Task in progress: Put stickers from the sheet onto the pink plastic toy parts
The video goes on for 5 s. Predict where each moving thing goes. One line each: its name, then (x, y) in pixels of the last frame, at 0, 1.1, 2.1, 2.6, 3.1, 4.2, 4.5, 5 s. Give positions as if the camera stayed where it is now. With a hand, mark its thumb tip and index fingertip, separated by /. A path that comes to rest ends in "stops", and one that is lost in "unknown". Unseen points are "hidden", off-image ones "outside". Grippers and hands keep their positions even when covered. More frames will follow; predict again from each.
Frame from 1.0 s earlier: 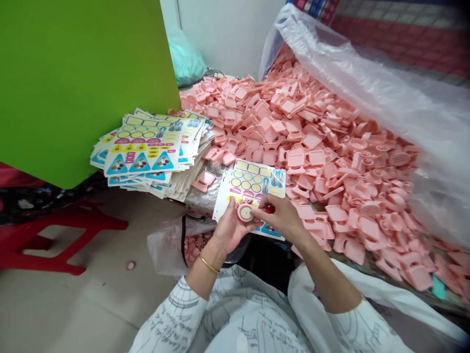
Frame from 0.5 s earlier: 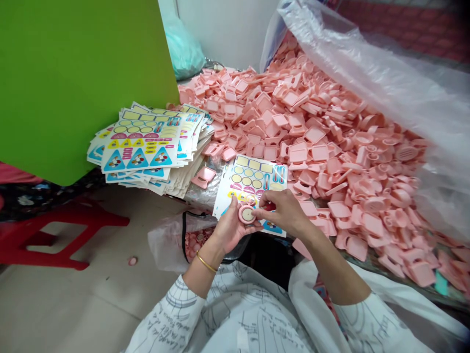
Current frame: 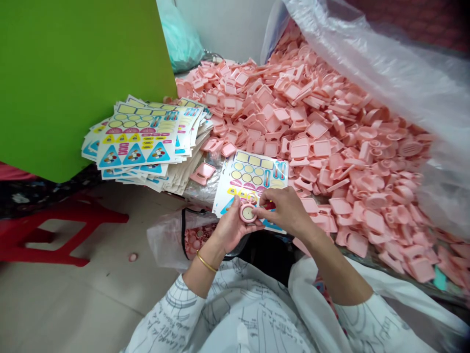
colorful sticker sheet with empty yellow slots: (252, 188) (252, 188) (252, 192) (247, 204) hidden (141, 138) stops
small red hand tool: (268, 204) hidden (296, 226) (291, 249) hidden hidden hidden hidden
left hand: (238, 195)/(255, 207) (220, 216)/(219, 215) (227, 224)/(224, 223) (238, 213)/(237, 196) unknown
right hand: (253, 208)/(263, 208) (276, 229)/(267, 214) (284, 218)/(282, 216) (280, 238)/(277, 225) (285, 226)/(285, 213) (301, 209)/(294, 193) (304, 199)/(297, 190) (344, 169)/(338, 177)

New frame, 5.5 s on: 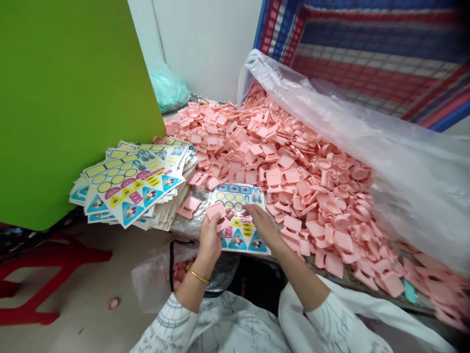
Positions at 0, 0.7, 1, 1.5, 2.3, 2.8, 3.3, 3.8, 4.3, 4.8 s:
rectangular pink toy part: (216, 213) (218, 204) (218, 204) (218, 204) (222, 213) (223, 213) (224, 215) (225, 216) (229, 220) hidden
blue heart sticker: (223, 187) (223, 187) (223, 187) (230, 161) (222, 208) (223, 209) (225, 210) (225, 212) (228, 216) hidden
small red hand tool: hidden hidden hidden hidden (244, 209) (244, 211) (245, 212) (245, 215) (299, 211) hidden
left hand: (226, 212)/(224, 205) (222, 204)/(221, 199) (222, 204)/(221, 199) (224, 205)/(222, 200) (210, 201)/(224, 200) (212, 203)/(225, 203) (215, 202)/(226, 203) (232, 213)/(232, 209) (229, 208)/(232, 213) unknown
right hand: (245, 206)/(241, 212) (234, 188)/(231, 189) (232, 189)/(232, 191) (233, 166)/(238, 173) (230, 207)/(237, 213) (231, 209)/(238, 214) (231, 210)/(238, 215) (235, 212)/(239, 217) (285, 210)/(289, 208) (295, 232)/(302, 221)

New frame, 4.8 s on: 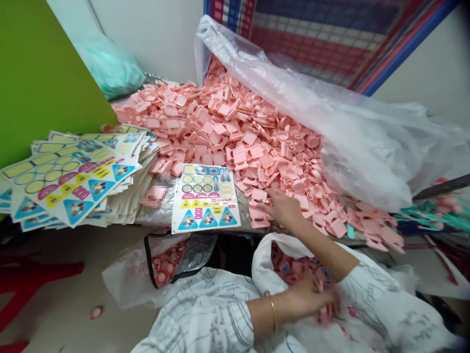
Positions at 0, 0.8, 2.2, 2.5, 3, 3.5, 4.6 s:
rectangular pink toy part: hidden (207, 191) (193, 185) (194, 184) (198, 194) (199, 195) hidden
blue heart sticker: (202, 171) (202, 171) (203, 159) (201, 168) (197, 189) (196, 190) hidden
right hand: (258, 204)/(264, 193) (215, 183)/(216, 182) (201, 159)/(209, 165) (208, 168)/(217, 174) (206, 188)/(214, 193) (206, 190)/(214, 195) (257, 214)/(248, 204)

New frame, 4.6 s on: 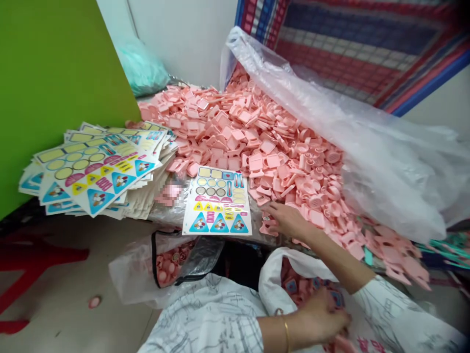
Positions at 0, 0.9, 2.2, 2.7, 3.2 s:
rectangular pink toy part: hidden (226, 201) (220, 186) (220, 187) (225, 190)
blue heart sticker: (228, 176) (228, 176) (228, 176) (233, 149) (227, 184)
right hand: (271, 224)/(262, 212) (235, 193)/(227, 189) (235, 177)/(237, 179) (236, 156)/(243, 165) (235, 186)/(240, 193)

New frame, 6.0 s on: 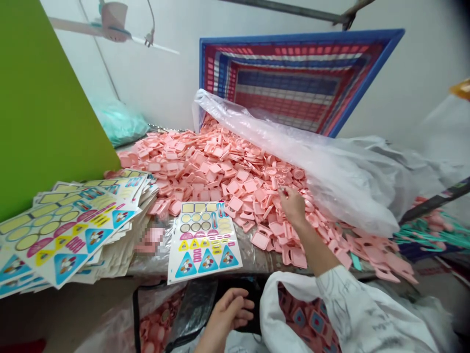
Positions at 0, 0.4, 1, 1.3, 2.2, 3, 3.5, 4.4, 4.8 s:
round pink toy part: hidden hidden (218, 223) (195, 276) (176, 254) (177, 252) (179, 267) (180, 269) (142, 320)
round pale sticker: hidden hidden hidden hidden hidden (183, 216) (185, 264) (182, 267) (143, 321)
small red hand tool: hidden hidden hidden hidden hidden hidden (206, 248) (202, 256) (250, 233)
left hand: (245, 293)/(248, 295) (211, 275)/(213, 271) (180, 263)/(203, 267) (196, 274)/(204, 268) (180, 249)/(178, 247) (183, 248)/(180, 247) (166, 255)/(181, 254) (185, 262)/(186, 261) (157, 310)/(152, 302)
right hand: (278, 191)/(276, 192) (275, 173)/(281, 174) (232, 218)/(229, 217) (204, 264)/(201, 271) (196, 229)/(197, 230) (187, 219)/(197, 222) (190, 257)/(201, 256) (189, 262)/(198, 261) (243, 231)/(243, 228)

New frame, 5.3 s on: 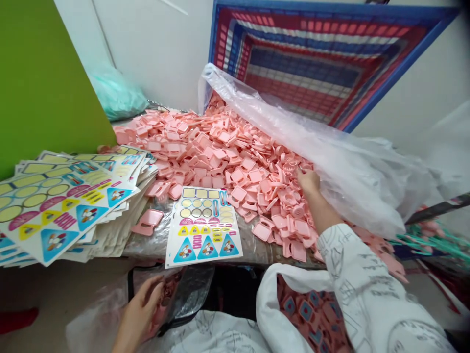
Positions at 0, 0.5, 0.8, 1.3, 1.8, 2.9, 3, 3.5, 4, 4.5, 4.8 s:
round pink toy part: hidden hidden (218, 250) (190, 232) (190, 232) (189, 233) (189, 233) (189, 233) (190, 250) (193, 255) (193, 256)
round pale sticker: hidden hidden hidden hidden hidden hidden hidden (197, 205) (196, 246) (194, 254) (194, 255)
left hand: (167, 284)/(165, 280) (190, 276)/(187, 260) (213, 262)/(220, 247) (193, 228)/(191, 228) (193, 230)/(190, 229) (193, 228)/(191, 230) (193, 229)/(190, 230) (193, 229)/(191, 229) (178, 236)/(194, 237) (181, 241)/(198, 241) (182, 242)/(197, 243)
right hand: (295, 171)/(297, 174) (286, 183)/(287, 182) (222, 251)/(227, 250) (210, 214)/(210, 215) (208, 214)/(207, 216) (207, 215)/(207, 216) (207, 215)/(207, 217) (201, 206)/(208, 210) (203, 239)/(211, 239) (199, 248)/(208, 246) (199, 249)/(208, 247)

